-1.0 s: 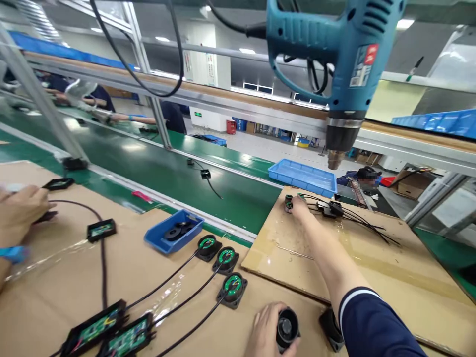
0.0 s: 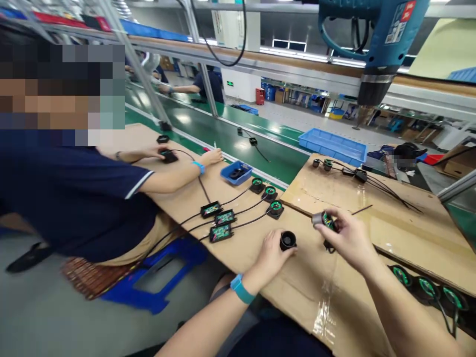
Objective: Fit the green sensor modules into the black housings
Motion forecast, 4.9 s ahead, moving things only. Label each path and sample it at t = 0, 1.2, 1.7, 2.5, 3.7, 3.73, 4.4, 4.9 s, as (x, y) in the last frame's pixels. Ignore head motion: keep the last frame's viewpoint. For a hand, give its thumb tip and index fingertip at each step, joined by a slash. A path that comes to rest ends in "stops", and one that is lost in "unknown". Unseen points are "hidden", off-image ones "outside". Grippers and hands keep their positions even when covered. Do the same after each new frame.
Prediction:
black housing: (288, 240) (275, 249) (271, 254) (284, 235) (294, 201) (295, 207) (291, 216) (291, 216)
green sensor module with cable: (324, 220) (289, 249) (271, 253) (289, 234) (296, 196) (298, 203) (291, 212) (291, 212)
black housing: (346, 241) (346, 241) (346, 241) (346, 241) (346, 241) (346, 241) (346, 241) (331, 247)
left hand: (294, 249)/(288, 235) (279, 258)/(274, 243) (268, 255)/(269, 245) (267, 267)/(257, 237) (285, 267)/(280, 251) (278, 269)/(274, 253) (305, 236)/(302, 228) unknown
right hand: (316, 226)/(320, 215) (286, 252)/(295, 235) (266, 257)/(272, 246) (281, 245)/(284, 236) (292, 199)/(298, 203) (295, 203)/(299, 207) (314, 172)/(320, 168) (312, 165)/(313, 166)

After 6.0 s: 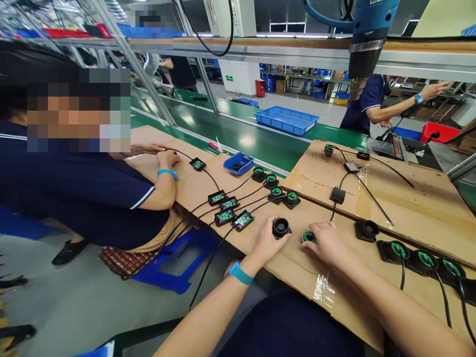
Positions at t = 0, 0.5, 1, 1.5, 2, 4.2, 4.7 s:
black housing: (280, 228) (285, 226) (284, 228) (286, 232) (293, 220) hidden hidden
green sensor module with cable: (309, 237) (302, 242) (289, 226) (280, 227) (296, 214) hidden hidden
black housing: (366, 230) (366, 230) (366, 230) (366, 230) (366, 230) (337, 232) (323, 226)
green sensor module with cable: hidden hidden hidden hidden hidden (338, 145) (327, 143)
left hand: (287, 234)/(280, 218) (292, 232)/(282, 218) (288, 233)/(285, 218) (279, 237)/(285, 221) (283, 241)/(271, 212) (335, 241)/(337, 239) unknown
right hand: (303, 245)/(308, 234) (305, 247)/(301, 238) (293, 232)/(297, 219) (282, 234)/(286, 225) (289, 222)/(293, 216) unknown

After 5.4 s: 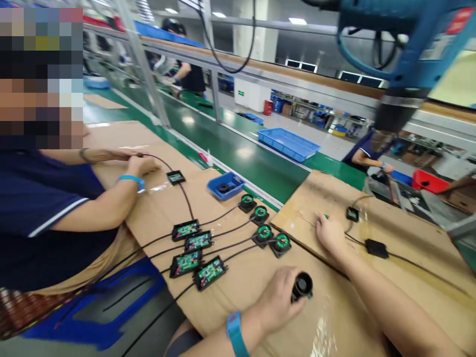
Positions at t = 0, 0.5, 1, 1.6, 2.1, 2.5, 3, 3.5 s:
black housing: (302, 286) (293, 309) (289, 305) (283, 308) (283, 312) (282, 313) (276, 323) (277, 321)
green sensor module with cable: (323, 220) (330, 231) outside outside (320, 355) outside outside (274, 344)
left hand: (303, 298)/(304, 272) (292, 312)/(290, 283) (293, 307)/(290, 284) (289, 312)/(284, 280) (288, 315)/(279, 276) (288, 318)/(285, 289) (279, 315)/(286, 293) (275, 312)/(284, 292)
right hand: (318, 222)/(321, 215) (320, 224)/(323, 220) (425, 256)/(440, 230) (310, 323)/(312, 309) (310, 325)/(313, 300) (310, 326)/(313, 310) (284, 319)/(288, 293) (277, 316)/(281, 293)

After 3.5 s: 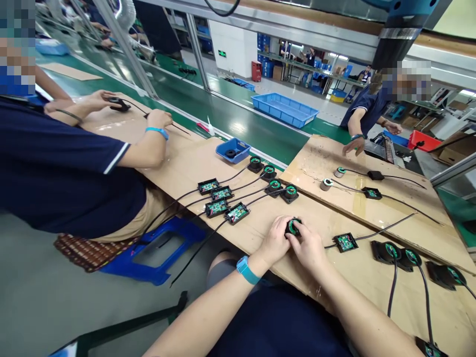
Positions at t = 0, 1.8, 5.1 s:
left hand: (289, 232)/(294, 218) (286, 220)/(276, 212) unknown

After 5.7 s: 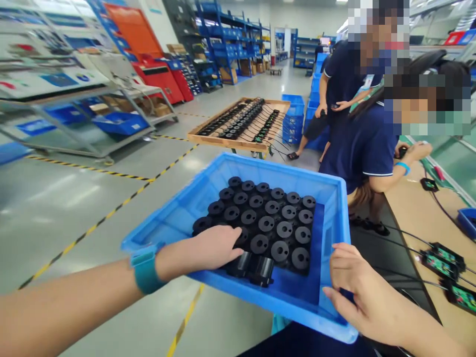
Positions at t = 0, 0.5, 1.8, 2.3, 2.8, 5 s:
black housing: hidden hidden hidden (459, 311) outside hidden
left hand: (240, 250)/(236, 243) (275, 258)/(275, 251) (249, 261)/(242, 252) unknown
right hand: (328, 288)/(343, 303) (301, 268)/(296, 261) (268, 266)/(264, 257) (475, 347)/outside outside (351, 235)/(345, 227)

